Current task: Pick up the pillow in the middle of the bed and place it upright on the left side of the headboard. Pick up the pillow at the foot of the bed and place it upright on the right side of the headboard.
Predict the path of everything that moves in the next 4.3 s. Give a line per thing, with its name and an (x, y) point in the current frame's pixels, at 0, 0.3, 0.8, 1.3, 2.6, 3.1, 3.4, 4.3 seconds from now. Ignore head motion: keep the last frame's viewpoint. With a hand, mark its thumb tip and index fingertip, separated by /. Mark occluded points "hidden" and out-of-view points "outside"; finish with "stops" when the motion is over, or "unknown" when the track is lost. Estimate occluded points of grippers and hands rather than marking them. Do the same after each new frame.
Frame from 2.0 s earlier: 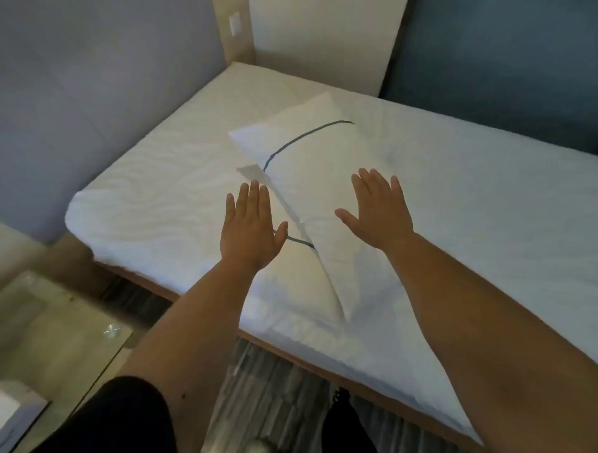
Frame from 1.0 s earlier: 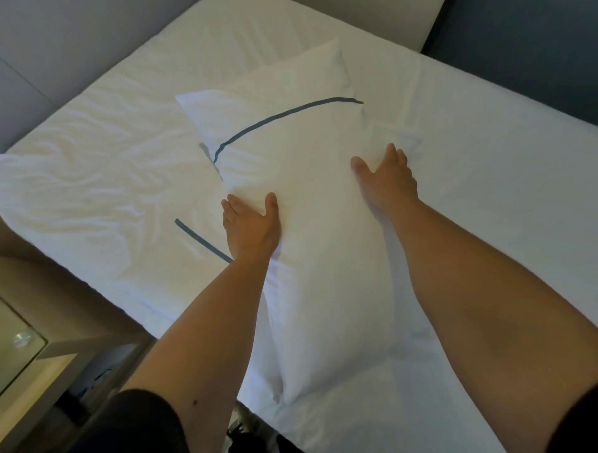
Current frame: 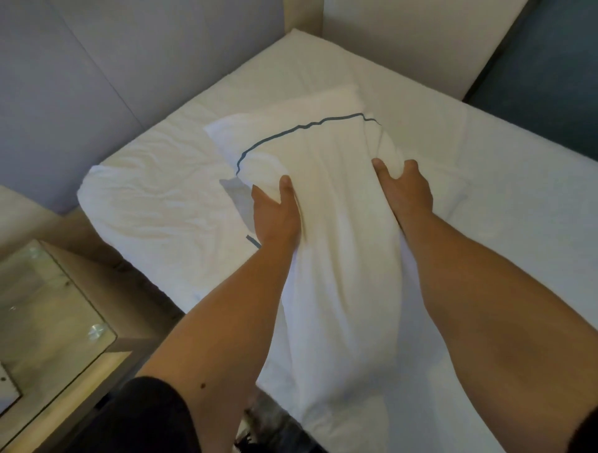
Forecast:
white pillow with blue stripe: (334, 229) (250, 188) (85, 139) (68, 88) (109, 128) (117, 127) stops
left hand: (282, 176)/(249, 181) (152, 142)/(133, 142) outside outside (26, 119)/outside outside (7, 122)/outside (297, 184)/(286, 156)
right hand: (377, 160)/(400, 170) (279, 121)/(316, 130) (51, 48)/(110, 62) (48, 21)/(90, 27) (109, 85)/(135, 79) (82, 80)/(107, 53) (91, 98)/(135, 65) (369, 211)/(406, 211)

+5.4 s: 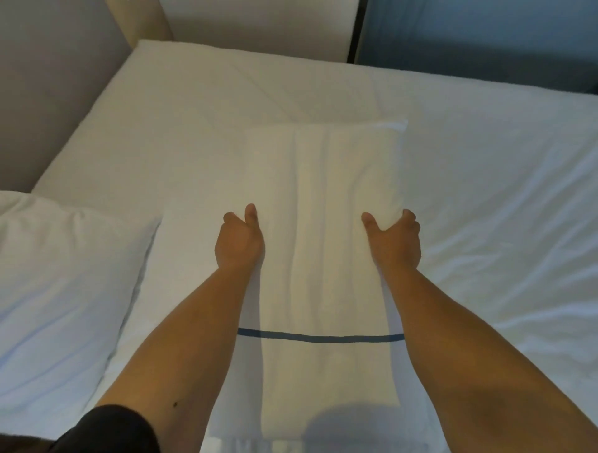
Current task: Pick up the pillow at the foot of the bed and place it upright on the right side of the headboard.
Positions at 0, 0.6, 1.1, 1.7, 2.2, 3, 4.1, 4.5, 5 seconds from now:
white pillow with blue stripe: (322, 262) (211, 90) (58, 9) (60, 48) (58, 49) (55, 68) (43, 52) (53, 63) outside
left hand: (247, 206)/(230, 218) outside outside outside outside outside outside outside outside
right hand: (365, 214)/(405, 214) outside outside outside outside outside outside (66, 0)/(94, 9) outside

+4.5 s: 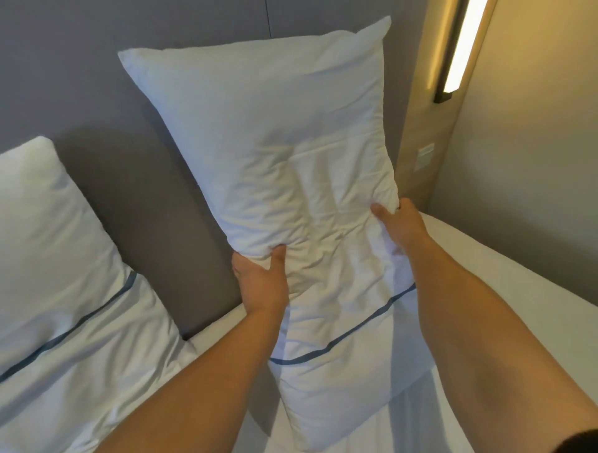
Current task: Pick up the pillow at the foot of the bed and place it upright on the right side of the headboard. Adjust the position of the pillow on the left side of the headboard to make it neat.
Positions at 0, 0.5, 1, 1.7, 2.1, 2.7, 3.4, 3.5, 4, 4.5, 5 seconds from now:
white pillow with blue stripe: (70, 350) (70, 350) (70, 350) (70, 350) (70, 350) (70, 350) (70, 350) (70, 350) (103, 391) (71, 375) (66, 339)
white pillow with blue stripe: (322, 234) (358, 158) (338, 176) (332, 174) stops
left hand: (280, 244)/(236, 244) (316, 179)/(286, 186) (310, 200)/(288, 215) (304, 200)/(259, 201) (290, 192)/(228, 189) (136, 288)/(59, 286) outside outside outside outside outside
right hand: (373, 201)/(391, 206) (429, 125)/(436, 133) (405, 143)/(413, 146) (386, 157)/(412, 151) (377, 155)/(407, 134) (250, 246)/(293, 206) (59, 381)/(144, 320) (55, 375)/(147, 318) (48, 360)/(97, 330) (24, 352)/(73, 326) (17, 310)/(70, 284)

